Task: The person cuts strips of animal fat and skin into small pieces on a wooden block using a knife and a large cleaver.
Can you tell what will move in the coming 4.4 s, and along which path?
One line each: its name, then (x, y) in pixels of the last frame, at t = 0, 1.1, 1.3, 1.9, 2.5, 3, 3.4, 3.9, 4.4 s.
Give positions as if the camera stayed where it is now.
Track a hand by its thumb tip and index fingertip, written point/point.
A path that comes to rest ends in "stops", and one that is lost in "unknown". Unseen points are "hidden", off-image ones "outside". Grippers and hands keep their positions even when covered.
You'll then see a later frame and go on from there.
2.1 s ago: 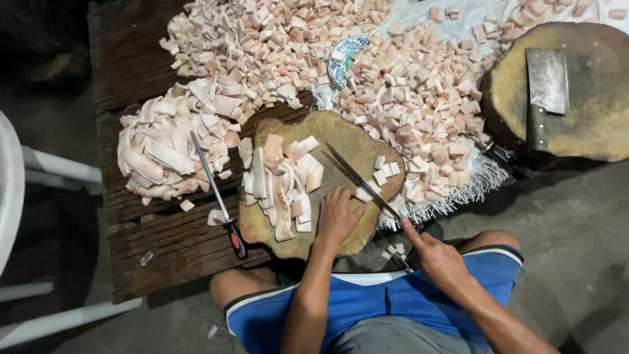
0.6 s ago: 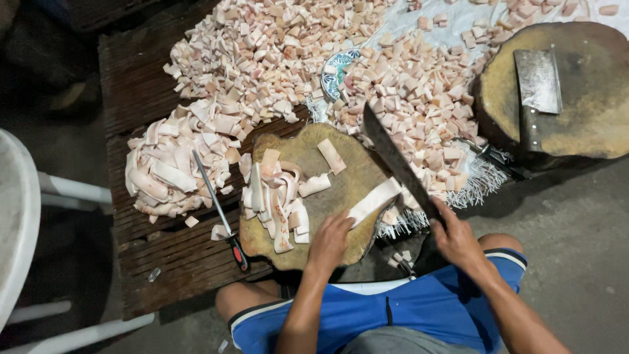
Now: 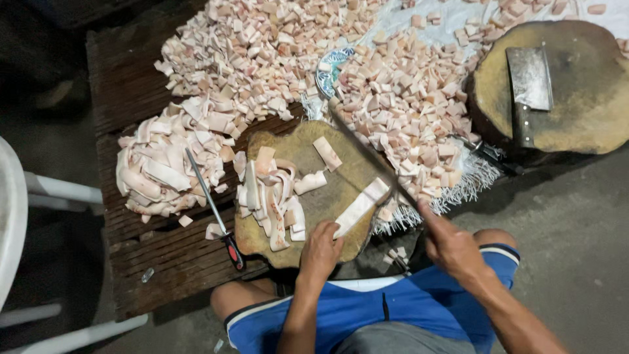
long dark machete knife: (385, 171) (399, 167) (446, 133) (426, 139) (425, 146) (416, 136) (380, 178) (369, 196) (372, 223)
long wide strip of pork skin: (361, 206) (365, 206) (367, 206) (367, 199) (374, 196) (370, 194) (366, 199) (369, 195) (373, 192)
left hand: (343, 237)/(338, 225) (351, 232)/(345, 225) (351, 229)/(344, 224) (354, 225)/(347, 219) (360, 218)/(355, 212) (361, 217)/(356, 212) (356, 224)/(354, 219) (352, 225)/(351, 221) (316, 217)/(313, 214)
right hand: (432, 237)/(426, 202) (440, 239)/(439, 206) (457, 241)/(473, 210) (447, 237)/(451, 205) (440, 241)/(446, 206) (446, 237)/(451, 207) (435, 247)/(424, 211) (420, 258)/(406, 222) (437, 275)/(412, 239)

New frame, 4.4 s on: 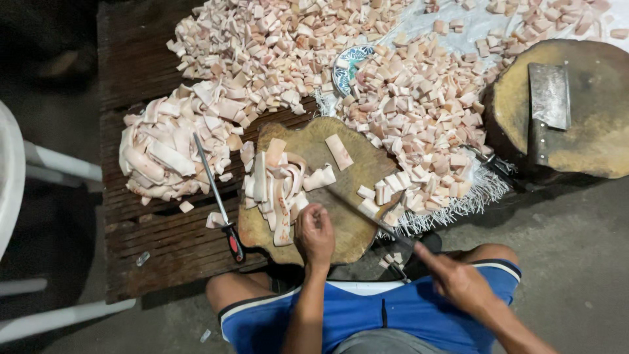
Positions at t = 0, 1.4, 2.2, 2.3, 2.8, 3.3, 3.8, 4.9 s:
long dark machete knife: (378, 222) (438, 144) (389, 187) (402, 179) (388, 187) (397, 199) (409, 176) (437, 132)
short pink rectangular piece of pork skin: (339, 151) (390, 189) (388, 188) (381, 194) (377, 196) hidden hidden hidden
short tapered piece of pork skin: (319, 178) (319, 178) (319, 178) (319, 178) (319, 178) (325, 173) (380, 183) (371, 189)
left hand: (324, 212)/(320, 208) (379, 204)/(375, 187) (379, 204)/(370, 191) (379, 203)/(370, 191) (373, 208)/(364, 194) (319, 184)/(315, 170) (375, 203)/(376, 185) (353, 202)/(355, 194)
right hand: (441, 281)/(419, 242) (455, 233)/(465, 203) (436, 255)/(427, 218) (442, 249)/(438, 213) (431, 252)/(422, 214) (437, 258)/(430, 223) (438, 234)/(437, 203) (465, 236)/(476, 205)

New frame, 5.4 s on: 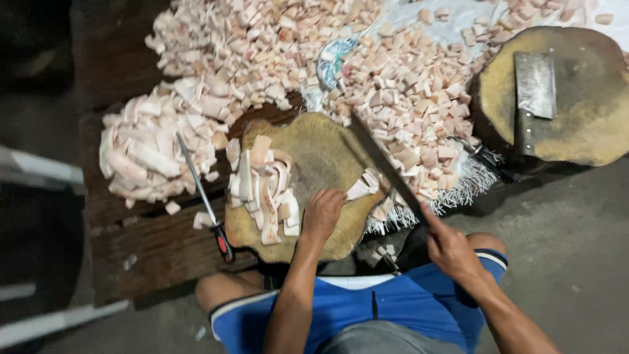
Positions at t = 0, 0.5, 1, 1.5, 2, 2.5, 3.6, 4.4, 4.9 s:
long dark machete knife: (391, 173) (366, 188) (394, 186) (367, 214) (383, 152) (402, 159) (399, 142) (376, 171) (365, 182)
thick white strip of pork fat: (246, 176) (246, 176) (246, 176) (246, 176) (250, 164) (303, 165) (366, 182) (360, 186) (361, 189)
left hand: (346, 200)/(345, 196) (341, 203)/(342, 198) (340, 202)/(341, 197) (316, 201)/(314, 198) (267, 179)/(239, 166) (317, 180)/(295, 156) (353, 207)/(345, 189) (356, 208)/(346, 193) (357, 213)/(347, 200)
right hand: (430, 237)/(425, 202) (429, 251)/(409, 214) (424, 253)/(420, 220) (432, 274)/(414, 237) (426, 212)/(418, 180) (432, 217)/(431, 188) (432, 228)/(432, 195) (423, 239)/(412, 201) (416, 245)/(403, 207)

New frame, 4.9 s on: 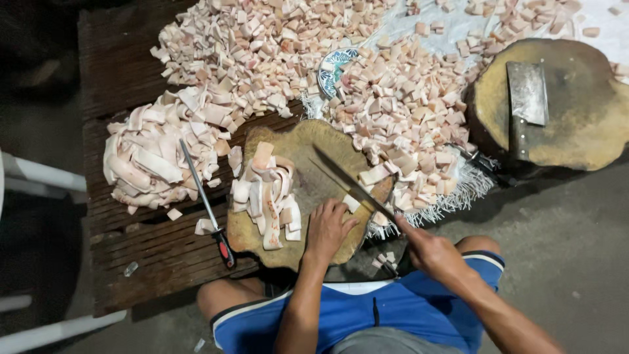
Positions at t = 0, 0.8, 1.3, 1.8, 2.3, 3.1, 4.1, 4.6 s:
long dark machete knife: (362, 191) (404, 99) (397, 135) (377, 161) (393, 168) (376, 182) (388, 173) (380, 179)
pork skin strip with tan end: (262, 156) (262, 156) (267, 147) (276, 144) (372, 196) (364, 190) (360, 192) (358, 194)
left hand: (355, 222)/(345, 209) (333, 173)/(329, 167) (262, 156)/(256, 150) (279, 146)/(273, 149) (367, 203)/(360, 184) (361, 204)/(350, 192) (351, 215)/(343, 200) (353, 214)/(347, 202)
right hand: (413, 252)/(399, 215) (446, 151)/(435, 124) (422, 186)/(423, 163) (403, 206)/(403, 181) (419, 223)/(421, 196) (423, 245)/(411, 205) (417, 247)/(409, 212) (418, 250)/(406, 211)

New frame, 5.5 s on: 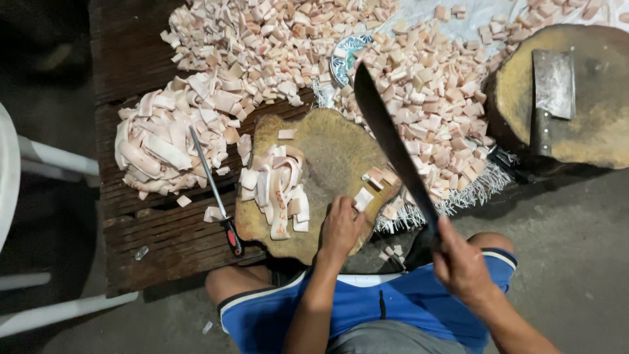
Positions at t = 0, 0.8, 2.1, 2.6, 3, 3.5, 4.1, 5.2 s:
long dark machete knife: (401, 159) (397, 180) (403, 175) (407, 172) (418, 151) (417, 144) (398, 180) (364, 193)
curled strip of pork skin: (292, 169) (293, 166) (358, 190) (375, 196) (382, 190) (382, 191) (371, 199) (370, 195)
left hand: (364, 213)/(353, 202) (305, 176)/(291, 165) (352, 187)/(351, 194) (365, 189)/(364, 180) (376, 204)/(370, 188) (380, 201)/(372, 182) (360, 220)/(353, 203) (364, 217)/(356, 207)
right hand: (438, 249)/(444, 213) (440, 243)/(431, 205) (435, 239)/(437, 211) (435, 236)/(438, 206) (442, 242)/(444, 209) (444, 240)/(450, 206) (428, 257)/(419, 217) (425, 261)/(407, 223)

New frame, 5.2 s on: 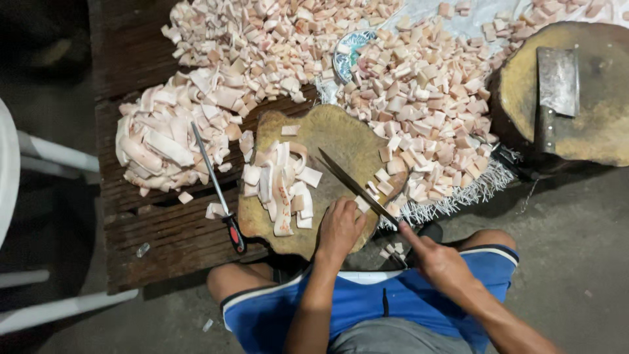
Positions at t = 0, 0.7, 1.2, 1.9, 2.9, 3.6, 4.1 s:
long dark machete knife: (364, 194) (404, 165) (449, 147) (440, 129) (406, 157) (394, 194) (383, 219)
narrow white strip of pork fat: (298, 153) (298, 154) (304, 136) (374, 187) (371, 195) (368, 195) (377, 189)
left hand: (364, 217)/(355, 207) (305, 169)/(297, 158) (309, 148)/(299, 133) (354, 209)/(366, 197) (358, 212)/(361, 206) (360, 209)/(358, 205) (315, 188)/(314, 170)
right hand: (425, 261)/(406, 224) (444, 220)/(431, 185) (464, 209)/(471, 184) (464, 230)/(476, 205) (449, 245)/(451, 210) (431, 263)/(418, 225) (437, 278)/(423, 239)

